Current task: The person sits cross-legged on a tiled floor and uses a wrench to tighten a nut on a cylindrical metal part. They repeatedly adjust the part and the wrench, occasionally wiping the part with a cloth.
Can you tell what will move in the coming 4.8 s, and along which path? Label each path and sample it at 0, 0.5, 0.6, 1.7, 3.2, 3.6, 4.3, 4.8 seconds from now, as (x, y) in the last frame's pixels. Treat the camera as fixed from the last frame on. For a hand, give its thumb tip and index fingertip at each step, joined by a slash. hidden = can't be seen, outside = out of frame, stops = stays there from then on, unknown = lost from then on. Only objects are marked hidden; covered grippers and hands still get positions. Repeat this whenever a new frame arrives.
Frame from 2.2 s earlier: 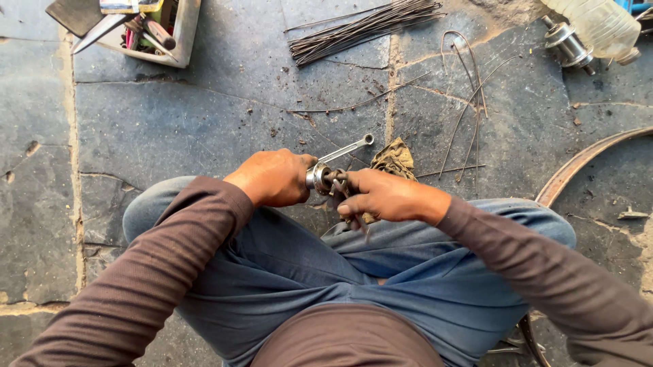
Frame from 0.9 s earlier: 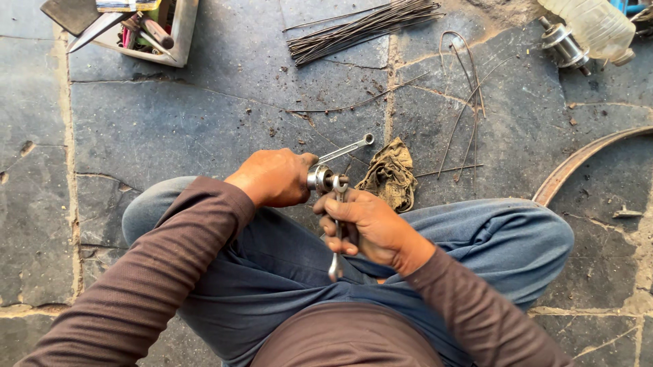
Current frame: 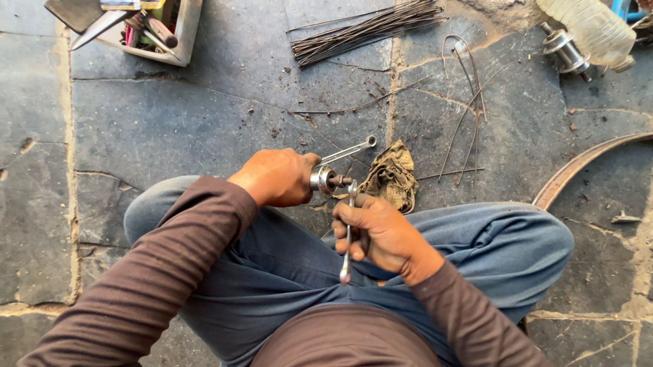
chrome cylindrical bicycle hub with axle: (319, 179) (319, 181) (319, 181) (319, 180) (324, 184) (325, 181) (326, 174) (332, 171)
silver double open-ended wrench: (349, 231) (331, 230) (330, 229) (344, 234) (327, 229) (340, 223) (396, 140) (404, 176)
left hand: (306, 184)/(311, 168) (307, 187)/(309, 169) (307, 187)/(311, 167) (306, 182)/(310, 168) (313, 183)/(312, 166) (309, 184)/(311, 169) (309, 181)/(312, 167) (316, 174)/(315, 164)
right hand: (345, 206)/(338, 214) (332, 202)/(319, 210) (331, 202)/(320, 210) (337, 209)/(327, 213) (343, 198)/(325, 206) (339, 207)/(333, 212) (388, 142)/(398, 144) (345, 178)/(360, 184)

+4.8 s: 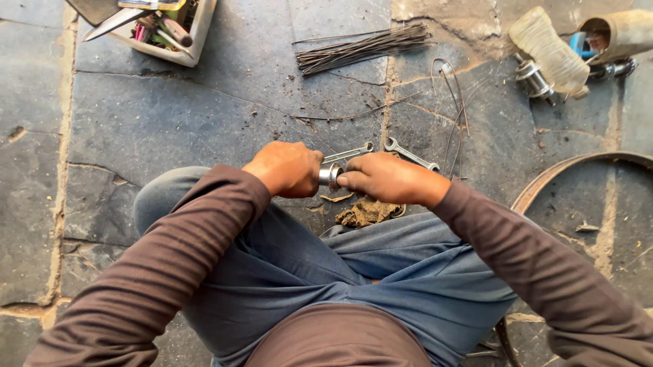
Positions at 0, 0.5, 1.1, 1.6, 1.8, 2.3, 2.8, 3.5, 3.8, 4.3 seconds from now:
chrome cylindrical bicycle hub with axle: (326, 176) (331, 169) (331, 168) (327, 172) (328, 167) (331, 169) (330, 175) (311, 154) stops
silver double open-ended wrench: (412, 155) (412, 155) (412, 155) (412, 155) (412, 155) (412, 155) (412, 155) (412, 155) (423, 167) (423, 151)
left hand: (310, 179)/(309, 169) (314, 171)/(316, 165) (313, 172)/(313, 165) (310, 175)/(311, 167) (313, 176)/(314, 168) (312, 176)/(314, 171) (313, 174)/(312, 168) (295, 171)/(294, 160) (296, 172)/(288, 159) (299, 176)/(295, 161)
right hand: (340, 182)/(353, 189) (343, 174)/(357, 194) (355, 176)/(357, 166) (338, 183)/(355, 187) (350, 173)/(353, 165) (358, 177)/(359, 170) (344, 186)/(359, 199) (411, 131)/(425, 126) (397, 148)/(405, 141) (389, 137)/(387, 131)

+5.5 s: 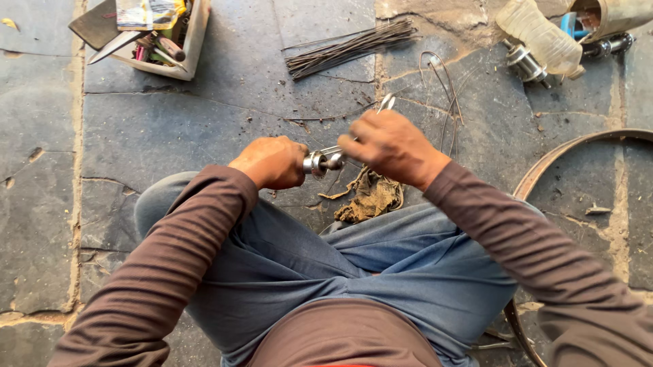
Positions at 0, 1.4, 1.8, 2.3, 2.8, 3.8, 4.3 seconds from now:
chrome cylindrical bicycle hub with axle: (310, 163) (304, 171) (303, 170) (306, 167) (305, 155) (330, 126) (315, 128)
silver double open-ended wrench: (362, 131) (315, 205) (327, 209) (339, 156) (327, 161) (394, 172) (362, 170)
silver ring-ended wrench: (329, 150) (329, 150) (329, 150) (329, 150) (324, 138) (315, 114) (298, 111)
left hand: (296, 174)/(299, 166) (291, 176)/(289, 168) (290, 176)/(290, 171) (290, 175)/(290, 169) (288, 169)/(285, 162) (336, 99)/(322, 83) (320, 98)/(307, 99)
right hand: (353, 143)/(351, 142) (322, 185)/(307, 190) (317, 197)/(308, 203) (350, 160)/(343, 156) (302, 168)/(308, 162) (351, 116)/(331, 122) (338, 134)/(325, 130)

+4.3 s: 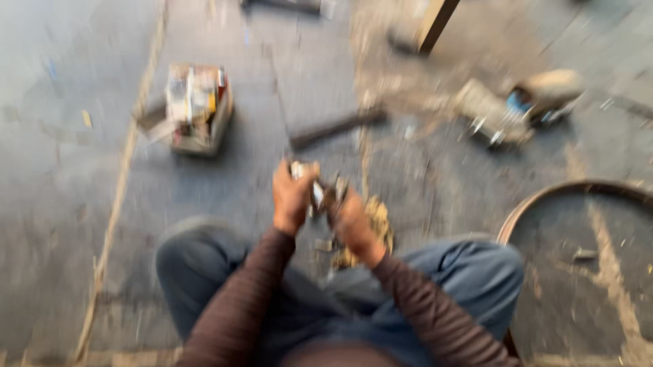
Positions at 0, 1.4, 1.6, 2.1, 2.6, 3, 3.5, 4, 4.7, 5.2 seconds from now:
chrome cylindrical bicycle hub with axle: (314, 189) (299, 194) (291, 190) (303, 196) (303, 200) (322, 194) (369, 192) (389, 186) (378, 196) (363, 200)
silver double open-ended wrench: (338, 200) (363, 182) (337, 250) (305, 252) (354, 189) (365, 212) (404, 211) (419, 212) (388, 233) (387, 229)
silver ring-ended wrench: (297, 170) (276, 168) (266, 168) (280, 172) (277, 174) (297, 172) (328, 194) (328, 202) (342, 213) (331, 206)
left hand: (317, 164)/(307, 166) (293, 165)/(287, 166) (281, 164)/(268, 157) (293, 167)/(295, 170) (288, 171)/(291, 175) (311, 163)/(309, 168) (328, 167)/(344, 175) (351, 183)/(352, 174) (355, 188)/(364, 172) (340, 178)/(340, 176)
right hand: (333, 191)/(323, 190) (355, 196)/(349, 187) (323, 238)/(319, 240) (316, 226)/(301, 233) (350, 205)/(336, 196) (343, 218)/(346, 211) (404, 186)/(399, 189) (426, 183)/(414, 187) (402, 185)/(369, 200) (392, 196)/(368, 204)

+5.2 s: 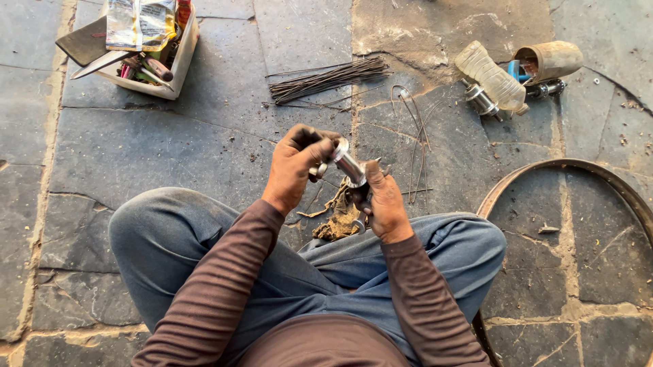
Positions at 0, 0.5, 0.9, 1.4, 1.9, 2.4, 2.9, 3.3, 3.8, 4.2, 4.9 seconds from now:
chrome cylindrical bicycle hub with axle: (348, 165) (338, 158) (344, 156) (327, 160) (337, 148) (326, 155) (323, 157) (328, 154) (311, 159) (319, 179) (345, 159)
silver double open-ended wrench: (369, 196) (371, 193) (371, 193) (360, 196) (366, 193) (374, 180) (359, 191) (359, 194) (352, 186) (349, 187) (365, 172)
silver ring-ended wrench: (316, 173) (316, 185) (322, 187) (315, 188) (312, 191) (312, 190) (314, 188) (314, 188) (310, 191) (308, 208) (302, 199)
left hand: (326, 140)/(325, 137) (311, 127)/(315, 126) (312, 128)/(320, 122) (298, 125)/(309, 124) (301, 130)/(312, 120) (295, 125)/(308, 128) (292, 124)/(309, 128) (293, 125)/(313, 122) (282, 122)/(299, 132) (312, 133)/(328, 148) (316, 134)/(329, 145)
right hand: (378, 162)/(351, 169) (365, 170)/(352, 155) (375, 166)/(354, 155) (364, 168)/(343, 157) (369, 166)/(350, 151) (355, 174)/(362, 145) (351, 173)/(353, 149) (358, 166)/(343, 152) (351, 169)/(332, 163) (333, 188)/(332, 155) (339, 174)/(355, 158)

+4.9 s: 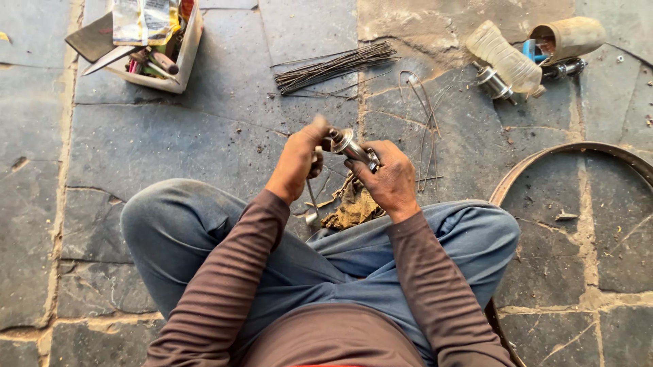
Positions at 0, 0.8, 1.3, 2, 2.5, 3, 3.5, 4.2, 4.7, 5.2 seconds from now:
chrome cylindrical bicycle hub with axle: (353, 149) (327, 137) (342, 138) (355, 162) (351, 140) (371, 143) (384, 140) (350, 143) (320, 176) (311, 138)
silver double open-ended wrench: (373, 161) (371, 165) (365, 184) (382, 146) (401, 160) (404, 172) (420, 169) (401, 164) (336, 202) (364, 167)
silver ring-ended wrench: (310, 190) (308, 179) (313, 171) (327, 188) (316, 178) (323, 188) (328, 184) (324, 183) (303, 149) (304, 155)
left hand: (323, 124)/(337, 135) (292, 112)/(294, 119) (296, 112)/(317, 112) (344, 167)/(354, 130) (303, 112)/(330, 111) (331, 132)/(343, 139) (346, 144)/(331, 138) (324, 151)/(327, 125) (326, 140)/(314, 138) (303, 104)/(290, 105)
right hand: (347, 164)/(363, 147) (354, 160)/(358, 159) (369, 154)/(357, 162) (382, 133)/(364, 128) (392, 145)/(387, 144) (413, 140)/(409, 140) (431, 139)/(424, 140) (389, 154)/(387, 152) (322, 199)/(324, 187) (361, 174)/(357, 169)

